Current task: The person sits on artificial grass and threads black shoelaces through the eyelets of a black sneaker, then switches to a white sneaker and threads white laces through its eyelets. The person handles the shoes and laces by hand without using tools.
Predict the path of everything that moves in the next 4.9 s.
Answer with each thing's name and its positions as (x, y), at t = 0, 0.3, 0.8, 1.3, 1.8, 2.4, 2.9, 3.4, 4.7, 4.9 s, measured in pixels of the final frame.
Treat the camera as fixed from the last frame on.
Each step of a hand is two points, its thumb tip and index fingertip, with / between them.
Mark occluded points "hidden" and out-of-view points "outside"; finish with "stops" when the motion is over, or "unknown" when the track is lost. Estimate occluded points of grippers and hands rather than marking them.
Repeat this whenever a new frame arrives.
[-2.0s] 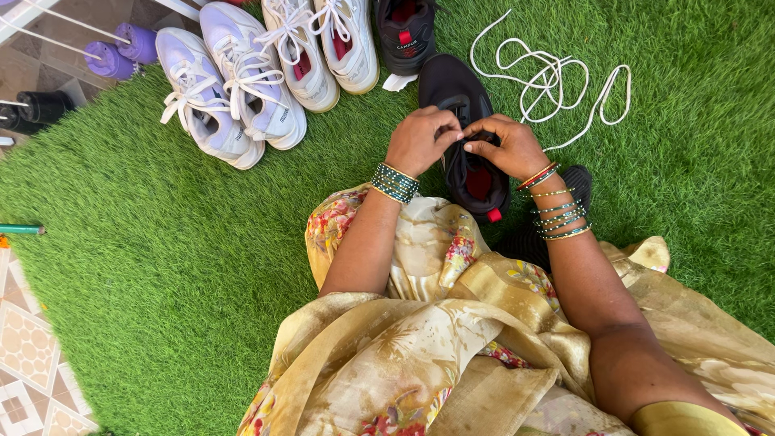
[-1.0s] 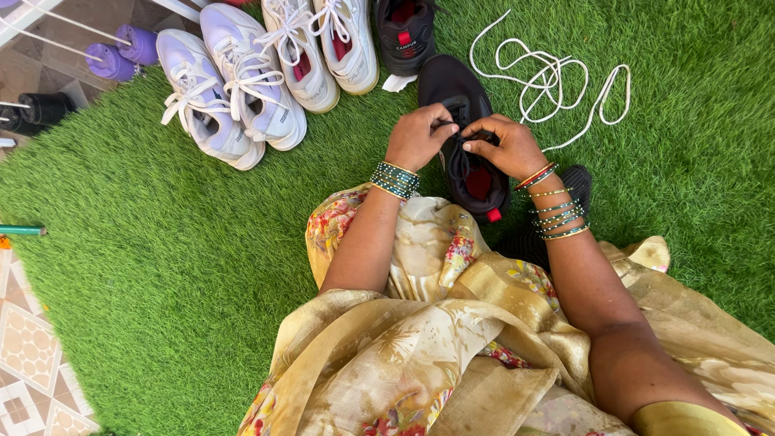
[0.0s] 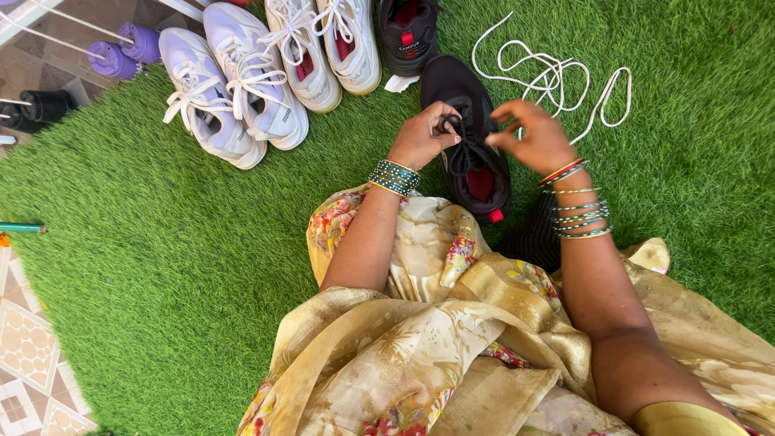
black sneaker with red heel tab: (466, 137) (466, 136) (465, 137) (466, 139) (469, 132) (467, 135) (467, 135) (471, 136) (476, 8) (476, 8)
white sneaker with black lightning logo: hidden hidden hidden outside outside outside outside outside outside (589, 9)
left hand: (459, 140)/(457, 120) (459, 140)/(456, 122) (454, 136)/(451, 120) (449, 133)/(444, 118) (469, 152)/(458, 146) (461, 133)/(444, 135) (464, 124)/(448, 136) (466, 122)/(451, 124) (464, 94)/(465, 96) (469, 96)/(467, 100)
right hand: (489, 142)/(496, 120) (481, 158)/(493, 148) (484, 152)/(488, 147) (487, 156)/(491, 154) (483, 130)/(494, 127) (481, 150)/(491, 142) (476, 151)/(491, 151) (481, 162)/(487, 157) outside (590, 43)/(609, 34)

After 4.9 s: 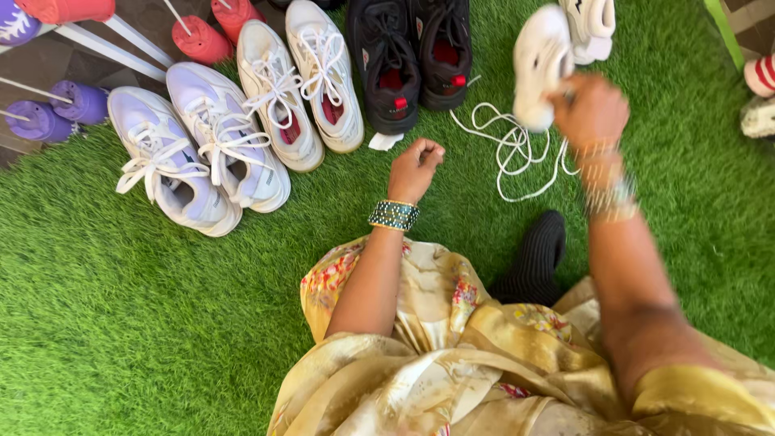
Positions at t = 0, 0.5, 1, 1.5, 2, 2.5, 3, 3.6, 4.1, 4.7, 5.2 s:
white sneaker with black lightning logo: (541, 67) (471, 187) (466, 192) (466, 192) (466, 192) (466, 192) (443, 192) (450, 190) (469, 193) stops
white shoelace: (506, 134) (508, 142) (518, 144) (574, 190) (542, 199) (641, 238) (623, 225) (625, 219) stops
left hand: (442, 149)/(439, 151) (458, 185)/(443, 176) (450, 184)/(447, 176) (536, 198)/(537, 196) (508, 239)/(508, 230) (499, 270)/(497, 262) (451, 192)/(441, 181) (455, 191)/(454, 187) (469, 197)/(467, 193) stops
right hand: (547, 96)/(562, 89) (515, 126)/(518, 111) (531, 146)/(539, 138) (613, 141)/(623, 135) (767, 130)/(772, 127) outside (502, 179)/(497, 166) (489, 187)/(487, 182) (486, 191)/(486, 184) stops

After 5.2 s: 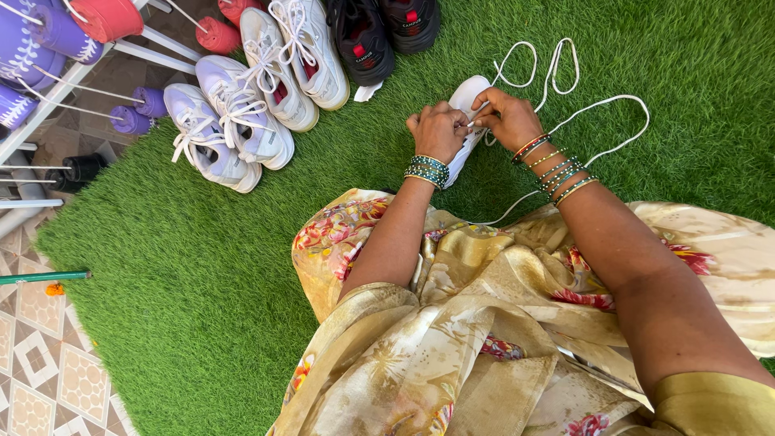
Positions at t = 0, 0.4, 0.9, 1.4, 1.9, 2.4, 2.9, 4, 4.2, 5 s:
white shoelace: (626, 116) (627, 116) (623, 117) (620, 119) (638, 121) (423, 132) (488, 123) (537, 84) (548, 56) (509, 87)
left hand: (469, 132)/(466, 125) (465, 127)/(464, 124) (464, 128)/(464, 124) (465, 133)/(460, 129) (417, 138)/(416, 140) (278, 151)/(274, 151) (404, 237)/(403, 225) (458, 133)/(460, 128) (451, 132)/(448, 118) (450, 124)/(452, 120)
right hand: (478, 124)/(478, 109) (476, 130)/(476, 118) (475, 130)/(476, 120) (475, 132)/(473, 122) (480, 132)/(472, 124) (520, 113)/(519, 107) (592, 44)/(580, 39) (716, 0)/(703, 0) outside (471, 118)/(468, 115)

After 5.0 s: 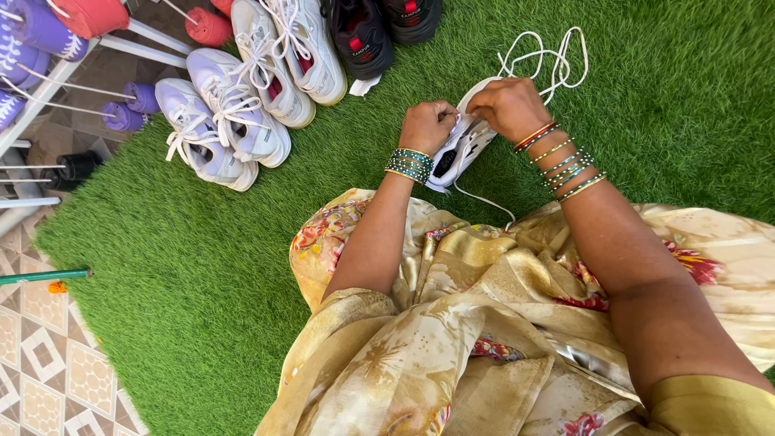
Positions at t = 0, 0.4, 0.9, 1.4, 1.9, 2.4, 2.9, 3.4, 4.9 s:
white sneaker with black lightning logo: (466, 136) (464, 137) (463, 138) (464, 138) (464, 138) (463, 138) (463, 137) (460, 136) (438, 169)
white shoelace: (515, 80) (472, 134) (472, 134) (472, 135) (468, 132) (467, 132) (465, 130) (458, 130) (474, 208)
left hand: (454, 117)/(456, 113) (453, 117)/(457, 112) (453, 118)/(457, 115) (454, 118)/(456, 114) (453, 119)/(455, 117) (455, 118)/(454, 116) (451, 122)/(455, 117) (445, 113)/(435, 103) (442, 190)/(452, 190)
right hand: (475, 112)/(472, 109) (476, 115)/(471, 115) (475, 113)/(470, 113) (472, 113)/(470, 112) (471, 116)/(459, 96) (466, 115)/(466, 98) (469, 116)/(468, 102) (465, 126)/(460, 101) (469, 124)/(452, 123)

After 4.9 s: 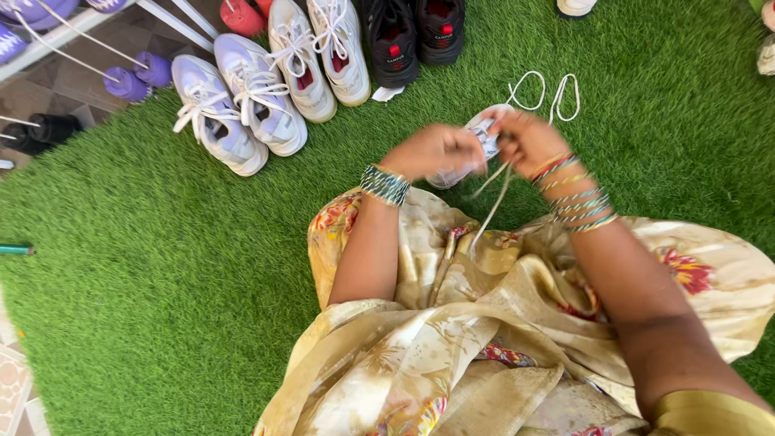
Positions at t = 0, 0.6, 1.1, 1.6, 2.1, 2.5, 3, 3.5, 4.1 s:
white shoelace: (498, 188) (500, 103) (548, 80) (528, 116) (506, 96) (521, 132) (497, 119) (477, 132) (459, 137)
left hand: (480, 161)/(486, 164) (473, 153)/(460, 129) (485, 147)/(456, 137) (505, 152)/(512, 140) (475, 119)/(479, 118) (362, 83)/(363, 73) (292, 88)/(262, 76) (463, 146)/(462, 139) (449, 143)/(440, 131)
right hand: (497, 118)/(481, 116) (540, 66)/(520, 86) (649, 33)/(621, 44) (543, 103)/(531, 70) (524, 110)/(518, 96) (606, 68)/(609, 65) (698, 61)/(693, 62) (496, 122)/(501, 112) (463, 136)/(468, 125)

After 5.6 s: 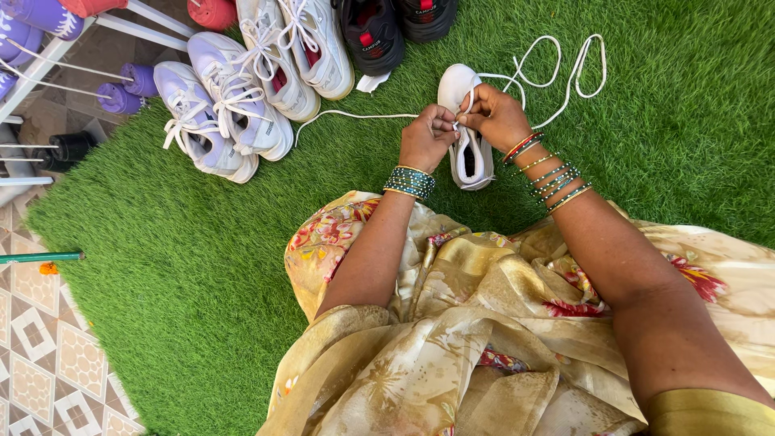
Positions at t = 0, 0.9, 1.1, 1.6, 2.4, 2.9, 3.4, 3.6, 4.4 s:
left hand: (456, 134)/(450, 123) (451, 130)/(445, 116) (446, 129)/(436, 117) (444, 128)/(429, 119) (446, 127)/(431, 120) (450, 127)/(435, 122) (448, 127)/(434, 125) (448, 128)/(433, 124) (447, 140)/(449, 125)

